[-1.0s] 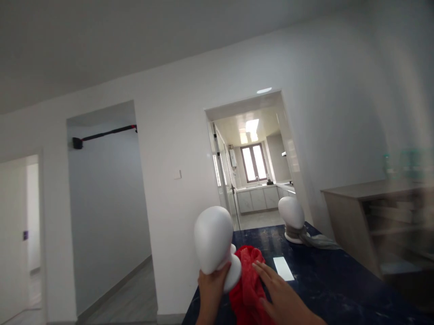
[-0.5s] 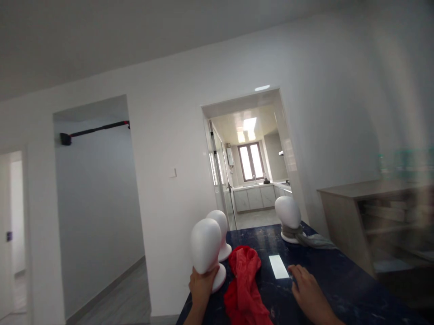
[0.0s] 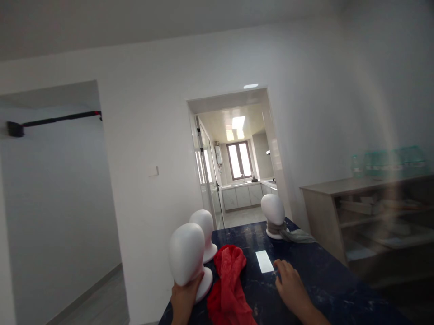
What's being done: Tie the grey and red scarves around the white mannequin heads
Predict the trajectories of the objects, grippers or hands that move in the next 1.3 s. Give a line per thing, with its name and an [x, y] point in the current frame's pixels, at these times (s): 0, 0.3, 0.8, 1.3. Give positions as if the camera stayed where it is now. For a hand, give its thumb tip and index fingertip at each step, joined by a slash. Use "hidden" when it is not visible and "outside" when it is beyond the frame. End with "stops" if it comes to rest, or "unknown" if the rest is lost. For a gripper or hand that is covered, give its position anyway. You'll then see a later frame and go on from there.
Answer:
grey scarf: [293, 235] [293, 235] [293, 235] [284, 232]
left hand: [199, 274]/[190, 276] [197, 282]/[183, 276] [262, 287]/[272, 281] [265, 276]/[267, 273]
right hand: [282, 277]/[273, 269] [283, 278]/[275, 272] [282, 279]/[275, 273] [288, 237]/[292, 232]

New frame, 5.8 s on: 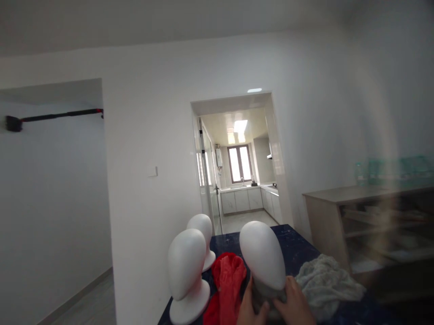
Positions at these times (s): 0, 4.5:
white mannequin head: [263, 264] [314, 226]
grey scarf: [320, 284] [268, 278]
left hand: [267, 306]/[253, 274] [220, 226]/[221, 222]

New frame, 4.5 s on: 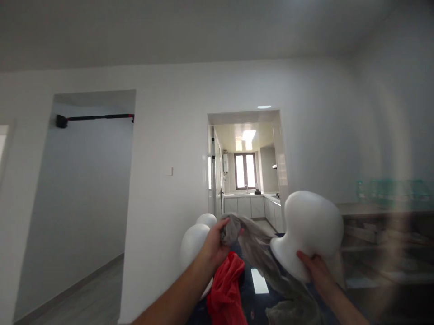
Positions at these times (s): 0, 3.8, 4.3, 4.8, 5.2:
white mannequin head: [309, 232] hidden [159, 282] stops
grey scarf: [264, 262] [234, 268] stops

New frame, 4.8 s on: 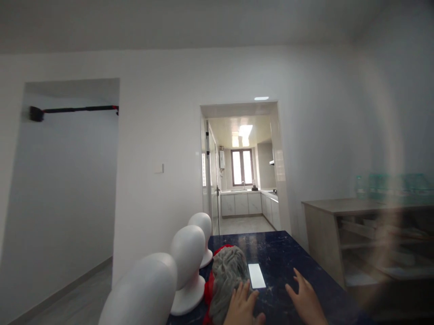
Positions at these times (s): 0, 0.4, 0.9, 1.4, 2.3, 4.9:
left hand: [264, 322]/[257, 297] [242, 310]/[244, 298] unknown
right hand: [289, 284]/[294, 271] [288, 284]/[292, 273] [288, 286]/[290, 277] [289, 286]/[289, 280] [292, 287]/[290, 287] [291, 289]/[289, 291]

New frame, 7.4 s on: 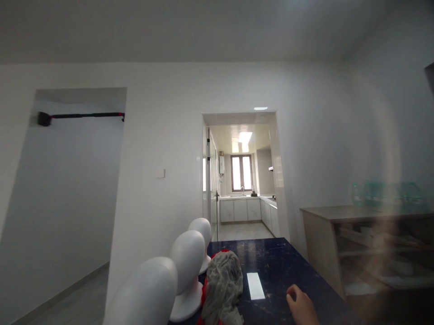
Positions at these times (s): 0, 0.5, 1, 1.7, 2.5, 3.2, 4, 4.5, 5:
white mannequin head: [144, 296] [190, 284] [258, 266] [258, 251] [262, 259] [262, 265] stops
grey scarf: [223, 286] [223, 286] [223, 286] [223, 286] [223, 286] [223, 286] [226, 275] [228, 267] [244, 284]
right hand: [290, 295]/[286, 296] [290, 295]/[287, 295] [293, 294]/[289, 295] [287, 294]/[284, 293] [288, 294]/[286, 294] [293, 298]/[290, 298] [294, 293]/[291, 291] [233, 267]/[241, 242] [239, 243]/[241, 245]

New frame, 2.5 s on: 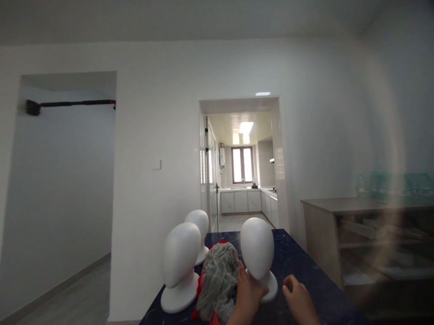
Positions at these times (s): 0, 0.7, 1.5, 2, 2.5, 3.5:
grey scarf: [219, 279] [219, 279] [219, 271] [220, 264] [236, 286] [296, 225]
left hand: [263, 290]/[244, 261] [217, 294]/[214, 276] unknown
right hand: [286, 286]/[283, 286] [290, 290]/[288, 290] [292, 285]/[289, 283] [228, 262]/[236, 236] [233, 238]/[236, 240] [299, 231]/[307, 236]

